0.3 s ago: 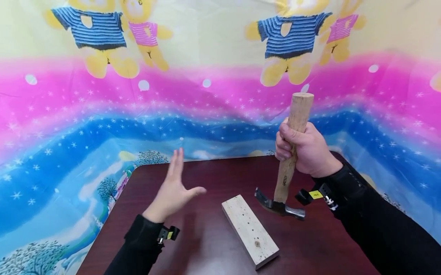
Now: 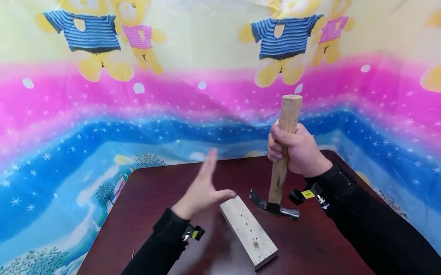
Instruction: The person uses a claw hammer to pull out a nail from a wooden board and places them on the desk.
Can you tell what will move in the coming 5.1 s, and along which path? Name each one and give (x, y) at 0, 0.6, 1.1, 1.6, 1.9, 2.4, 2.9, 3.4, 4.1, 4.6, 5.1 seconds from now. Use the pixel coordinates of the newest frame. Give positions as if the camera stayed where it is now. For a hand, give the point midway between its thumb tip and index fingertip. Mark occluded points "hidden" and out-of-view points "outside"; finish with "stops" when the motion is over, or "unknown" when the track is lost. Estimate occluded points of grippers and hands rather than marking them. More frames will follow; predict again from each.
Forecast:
claw hammer with wooden handle: (281, 160) (264, 158) (258, 155) (242, 154) (236, 156) (228, 161) (216, 171) (206, 191) (207, 214) (203, 216) (203, 220)
left hand: (228, 170) (266, 172) (259, 170) (244, 167) (237, 168) (230, 171) (218, 177) (207, 194) (209, 215) (206, 224) (203, 229)
right hand: (275, 134) (258, 133) (244, 130) (254, 128) (266, 132) (281, 130) (291, 134) (289, 138) (288, 141) stops

